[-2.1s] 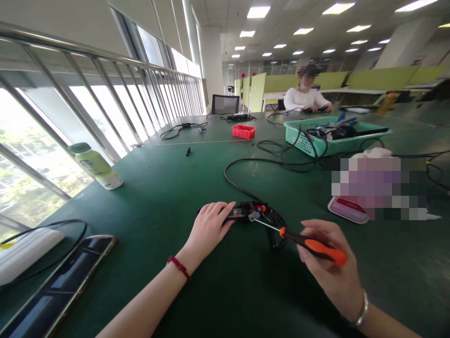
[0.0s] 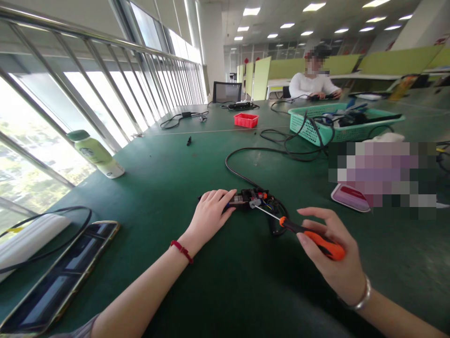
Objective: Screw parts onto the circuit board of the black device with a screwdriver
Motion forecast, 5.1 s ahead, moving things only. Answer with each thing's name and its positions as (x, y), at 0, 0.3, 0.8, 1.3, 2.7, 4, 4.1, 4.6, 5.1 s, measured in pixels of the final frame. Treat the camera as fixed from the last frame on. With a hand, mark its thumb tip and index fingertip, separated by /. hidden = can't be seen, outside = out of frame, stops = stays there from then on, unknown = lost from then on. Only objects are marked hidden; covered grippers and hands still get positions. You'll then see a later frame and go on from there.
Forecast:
orange and black screwdriver: (308, 234) (308, 237) (319, 227) (315, 227) (316, 229) (314, 232) (314, 233) (315, 229) (315, 219)
right hand: (298, 234)/(301, 215) (299, 238)/(295, 226) (315, 220)/(306, 222) (311, 221)/(303, 223) (305, 225)/(304, 216) (301, 229)/(302, 212) (299, 229)/(300, 217) (301, 226)/(307, 211) (303, 226)/(315, 204)

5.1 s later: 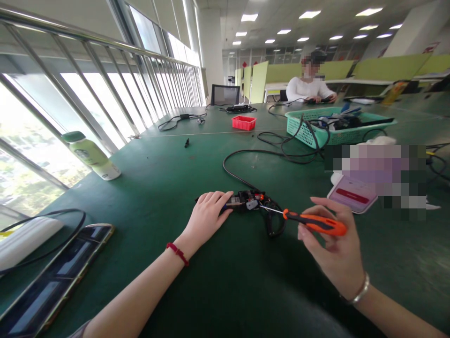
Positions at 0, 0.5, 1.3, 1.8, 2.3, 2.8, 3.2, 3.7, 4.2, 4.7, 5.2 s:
orange and black screwdriver: (310, 221) (310, 231) (310, 224) (310, 222) (306, 222) (314, 225) (312, 216) (297, 206) (288, 211) (282, 219) (290, 217)
black corded device with exposed circuit board: (240, 200) (241, 200) (241, 200) (241, 200) (239, 202) (241, 208) (240, 208) (221, 201) (120, 200) (118, 199) (205, 203)
left hand: (229, 208)/(233, 194) (230, 209)/(233, 194) (229, 209)/(233, 194) (230, 209)/(232, 194) (230, 211)/(231, 197) (231, 216)/(234, 202) (231, 215)/(233, 199) (216, 211)/(210, 200) (126, 204)/(108, 209) (117, 201)/(107, 201) (196, 209)/(197, 201)
right hand: (298, 228)/(310, 205) (298, 227)/(306, 206) (299, 229)/(303, 223) (299, 226)/(311, 216) (299, 225)/(299, 218) (319, 218)/(312, 220) (316, 218)/(312, 214) (303, 207)/(300, 204) (293, 213)/(292, 211) (287, 228)/(282, 214) (283, 223)/(283, 223)

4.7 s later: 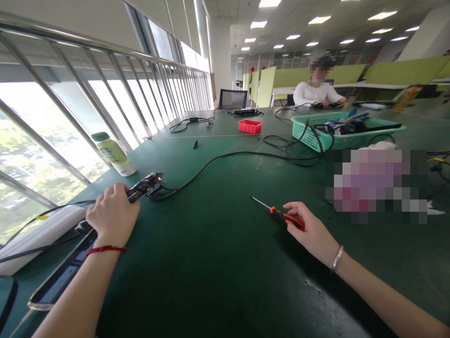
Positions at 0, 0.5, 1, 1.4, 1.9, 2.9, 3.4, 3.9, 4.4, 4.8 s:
orange and black screwdriver: (283, 216) (290, 214) (289, 211) (285, 215) (286, 215) (285, 216) (285, 214) (293, 204) (279, 218) (279, 220)
black corded device with exposed circuit board: (137, 191) (212, 198) (255, 196) (252, 196) (252, 196) (252, 196) (252, 196) (252, 196) (238, 203) (239, 204)
left hand: (137, 192)/(128, 192) (205, 203)/(205, 195) (252, 200)/(253, 188) (146, 197)/(151, 188) (156, 196)/(161, 193) (159, 198)/(162, 202) (190, 210)/(199, 207) (218, 222)/(228, 219) (225, 216)/(229, 216) (242, 209)/(248, 211)
right hand: (287, 224)/(283, 211) (284, 219)/(284, 219) (286, 216)/(282, 215) (284, 219)/(280, 218) (283, 219)/(280, 219) (283, 221)/(279, 219) (284, 218)/(280, 217) (291, 207)/(287, 210) (277, 222)/(271, 222) (276, 223)/(270, 223)

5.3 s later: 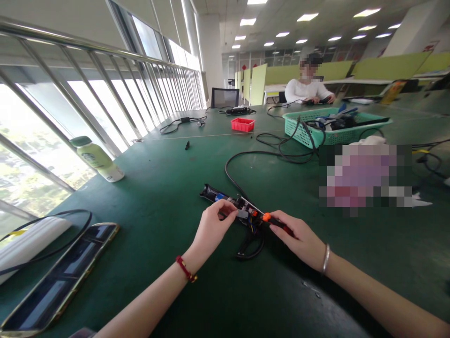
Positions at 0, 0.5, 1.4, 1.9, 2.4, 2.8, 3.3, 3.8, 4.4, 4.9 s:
orange and black screwdriver: (273, 221) (272, 225) (271, 224) (271, 224) (274, 220) (286, 207) (303, 222) (302, 227) (300, 228) (302, 231)
left hand: (235, 213)/(236, 213) (216, 222)/(217, 222) (235, 225)/(243, 226) (242, 222)/(247, 222) (244, 223)/(249, 221) (230, 210)/(232, 192) (234, 215)/(226, 207) stops
right hand: (271, 226)/(266, 225) (270, 231)/(265, 228) (270, 230)/(265, 228) (270, 230)/(264, 227) (272, 223)/(266, 223) (286, 219)/(287, 209) (300, 222)/(296, 219) (297, 227)/(293, 225) (297, 228)/(291, 226) (291, 229)/(293, 205)

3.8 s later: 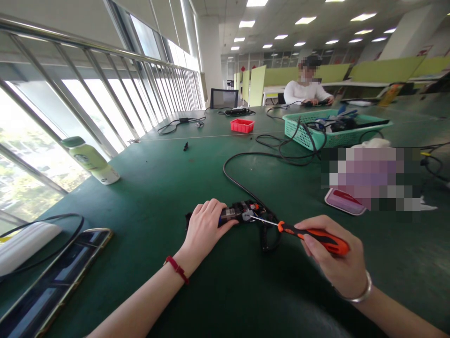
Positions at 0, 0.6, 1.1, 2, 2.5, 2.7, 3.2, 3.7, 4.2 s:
right hand: (302, 235)/(298, 233) (303, 236)/(297, 234) (296, 237)/(299, 211) (299, 237)/(306, 210) (294, 238)/(300, 212) (294, 236)/(296, 221) (294, 240)/(293, 228) (293, 240)/(295, 222) (295, 242)/(296, 219)

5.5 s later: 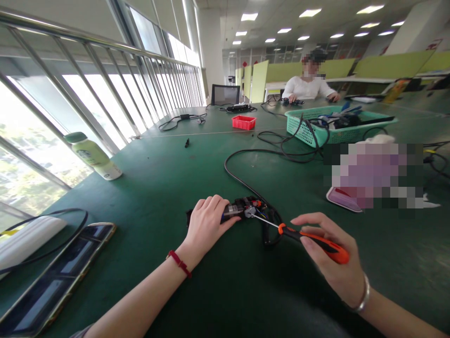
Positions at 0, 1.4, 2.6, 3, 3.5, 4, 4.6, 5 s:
right hand: (299, 238)/(296, 228) (295, 240)/(301, 209) (298, 240)/(295, 231) (297, 243)/(297, 225) (296, 236)/(300, 212) (297, 237)/(302, 209) (297, 237)/(302, 215) (298, 234)/(294, 223)

